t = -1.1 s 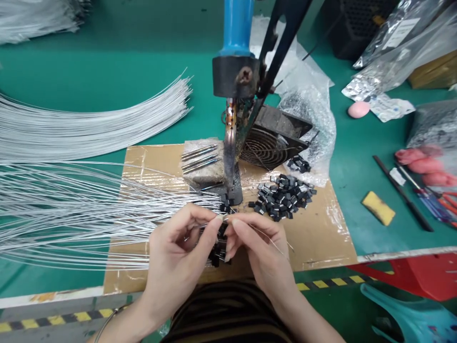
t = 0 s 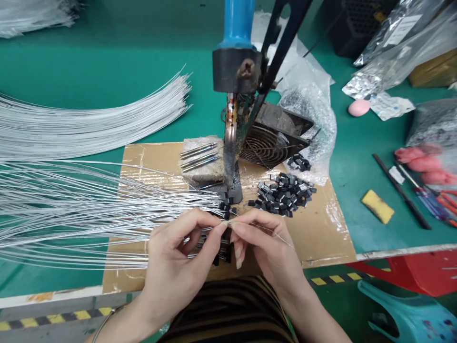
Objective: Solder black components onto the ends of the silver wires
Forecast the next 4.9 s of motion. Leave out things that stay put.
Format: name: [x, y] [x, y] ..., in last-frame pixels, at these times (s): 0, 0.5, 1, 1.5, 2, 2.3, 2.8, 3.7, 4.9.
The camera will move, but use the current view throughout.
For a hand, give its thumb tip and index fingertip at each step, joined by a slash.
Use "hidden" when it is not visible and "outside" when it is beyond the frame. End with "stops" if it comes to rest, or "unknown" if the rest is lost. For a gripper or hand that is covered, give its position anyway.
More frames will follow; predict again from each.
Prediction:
thin solder wire: [270, 231] [271, 233] [274, 240] [273, 241] [273, 244] [283, 232] [295, 236] [276, 234] [272, 234]
pair of silver wires: [206, 229] [207, 228] [208, 227] [209, 228] [210, 228] [205, 224] [203, 222] [206, 223] [204, 206]
small black component: [252, 203] [252, 203] [252, 203] [252, 203] [252, 203] [253, 203] [259, 205] [230, 216] [230, 199]
left hand: [218, 226]/[221, 233] [220, 225]/[220, 231] [221, 224]/[222, 229] [221, 226]/[221, 230] [221, 224]/[221, 229] [217, 219]/[218, 218] [216, 218]/[216, 222] [224, 220]/[227, 227] [221, 204]/[218, 209]
right hand: [234, 224]/[231, 231] [236, 223]/[232, 228] [237, 223]/[231, 224] [237, 222]/[233, 224] [239, 222]/[232, 223] [256, 207]/[254, 199] [262, 203]/[259, 204] [235, 210]/[232, 211] [257, 211]/[254, 223]

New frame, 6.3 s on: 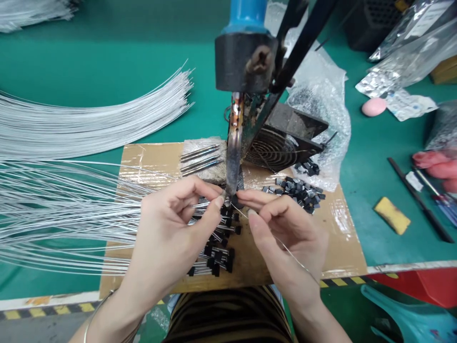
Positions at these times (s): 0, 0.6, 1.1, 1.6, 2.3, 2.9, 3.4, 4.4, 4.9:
thin solder wire: [280, 243] [280, 245] [278, 247] [277, 248] [276, 248] [273, 250] [265, 253] stops
right hand: [249, 215]/[257, 230] [248, 215]/[255, 230] [246, 218]/[254, 230] [246, 219]/[254, 232] [246, 219]/[251, 229] [243, 222]/[248, 228] [241, 224]/[244, 229] [241, 221]/[243, 226] [241, 220]/[243, 226]

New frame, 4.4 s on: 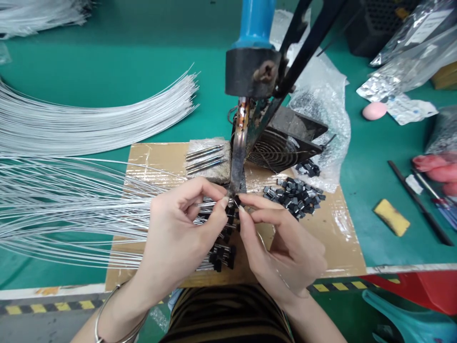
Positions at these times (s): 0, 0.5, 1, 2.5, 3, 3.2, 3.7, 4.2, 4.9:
thin solder wire: [264, 246] [264, 245] [265, 246] [265, 246] [265, 245] [276, 245] [288, 249] [271, 224] [288, 241]
left hand: [227, 201]/[227, 206] [226, 201]/[225, 206] [226, 200]/[223, 203] [228, 203]/[226, 207] [226, 203]/[225, 208] [225, 203]/[223, 208] [226, 203]/[219, 210] [227, 202]/[221, 209] [208, 214]/[215, 215]
right hand: [243, 217]/[246, 221] [243, 216]/[245, 222] [245, 218]/[247, 224] [244, 215]/[242, 220] [243, 217]/[244, 221] [254, 214]/[258, 213] [267, 212]/[267, 229] [280, 212]/[268, 204] [319, 205]/[301, 226]

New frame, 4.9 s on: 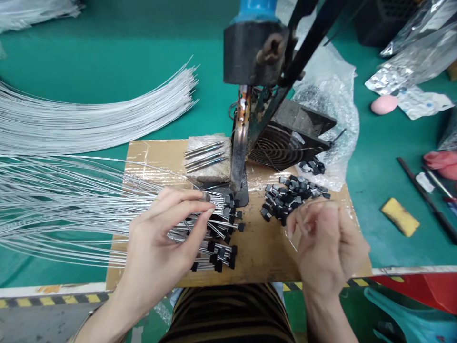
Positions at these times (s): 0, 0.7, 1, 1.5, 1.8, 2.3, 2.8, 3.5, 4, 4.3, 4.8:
thin solder wire: [291, 242] [335, 217] [332, 216] [327, 216] [327, 217] [336, 223] [279, 263] [269, 268] [277, 233] [283, 262] [282, 256]
pair of silver wires: hidden hidden hidden [124, 97] [125, 97] [117, 140] [187, 241] [208, 241] [203, 231] [205, 234] [207, 235]
left hand: [208, 214]/[216, 215] [157, 127]/[156, 131] [155, 127]/[153, 130] [121, 103]/[131, 111] [121, 103]/[129, 112] [116, 133]/[115, 144] [162, 241]/[153, 257] [225, 240]/[224, 252] [224, 229]/[220, 239] [224, 230]/[220, 241] [226, 234]/[222, 242]
right hand: [325, 205]/[306, 227] [361, 212]/[323, 210] [350, 209]/[316, 210] [343, 208]/[312, 211] [340, 207]/[310, 210] [369, 219]/[314, 216] [236, 236]/[235, 256] [236, 241]/[237, 257] [290, 215]/[246, 226] [235, 234]/[227, 227] [237, 235]/[230, 235]

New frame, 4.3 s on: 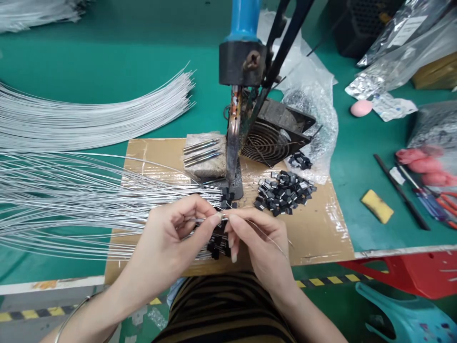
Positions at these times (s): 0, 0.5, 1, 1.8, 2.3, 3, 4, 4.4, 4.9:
right hand: [230, 219]/[222, 213] [232, 220]/[226, 221] [234, 219]/[229, 223] [237, 216]/[231, 225] [238, 216]/[232, 222] [233, 221]/[228, 219] [238, 222]/[236, 228] [239, 219]/[234, 224] [239, 219]/[235, 225]

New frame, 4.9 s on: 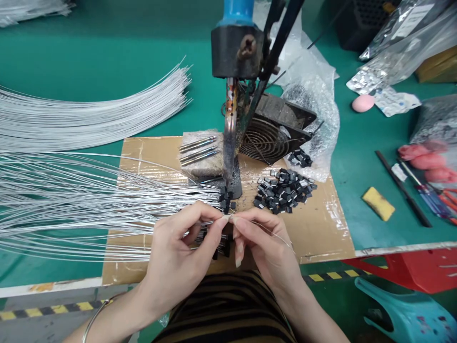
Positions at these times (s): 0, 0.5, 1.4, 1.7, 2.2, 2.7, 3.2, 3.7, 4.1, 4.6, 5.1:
thin solder wire: [273, 233] [274, 234] [294, 240] [286, 243] [282, 246] [296, 231] [277, 234] [276, 236] [276, 237] [275, 236] [283, 249]
small black component: [257, 202] [257, 202] [257, 203] [254, 203] [257, 205] [254, 213] [231, 217] [230, 218] [230, 219] [230, 217] [233, 213]
left hand: [220, 220]/[222, 228] [222, 219]/[222, 230] [220, 216]/[218, 218] [220, 217]/[219, 220] [217, 215]/[220, 218] [218, 216]/[216, 221] [224, 221]/[226, 228] [225, 220]/[227, 227] [223, 220]/[225, 231] [226, 220]/[226, 229] [226, 213]/[226, 223]
right hand: [237, 220]/[233, 225] [239, 219]/[232, 224] [265, 199]/[268, 201] [261, 196]/[258, 198] [253, 202]/[254, 202] [254, 210]/[258, 208] [235, 213]/[234, 214] [234, 214]/[234, 217] [233, 215]/[233, 218] [235, 215]/[233, 216] [254, 212]/[237, 202]

